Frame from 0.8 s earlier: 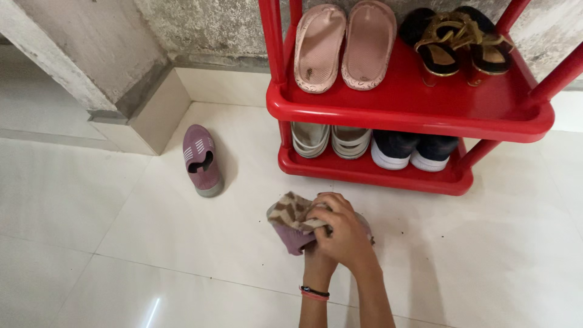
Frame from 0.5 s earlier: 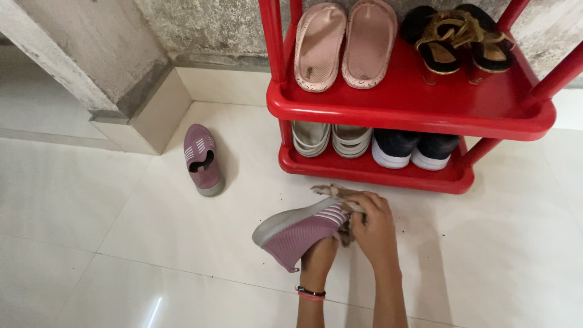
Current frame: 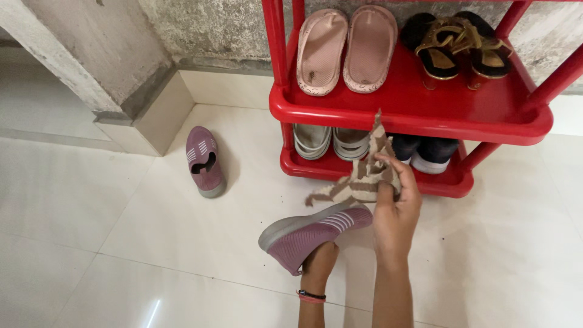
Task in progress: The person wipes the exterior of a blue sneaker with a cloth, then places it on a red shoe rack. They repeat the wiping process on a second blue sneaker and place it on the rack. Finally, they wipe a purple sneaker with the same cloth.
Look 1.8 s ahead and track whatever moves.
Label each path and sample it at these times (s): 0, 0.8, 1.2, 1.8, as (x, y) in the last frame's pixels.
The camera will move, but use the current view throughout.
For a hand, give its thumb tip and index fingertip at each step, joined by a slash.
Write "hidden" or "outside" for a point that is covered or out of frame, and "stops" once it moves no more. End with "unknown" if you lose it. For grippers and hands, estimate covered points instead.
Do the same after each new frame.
brown and beige patterned cloth: (366, 173) (299, 223) (275, 251) (355, 224)
right hand: (381, 187)/(375, 162) (296, 243)/(291, 223) (280, 274)/(268, 256) (360, 232)/(354, 217)

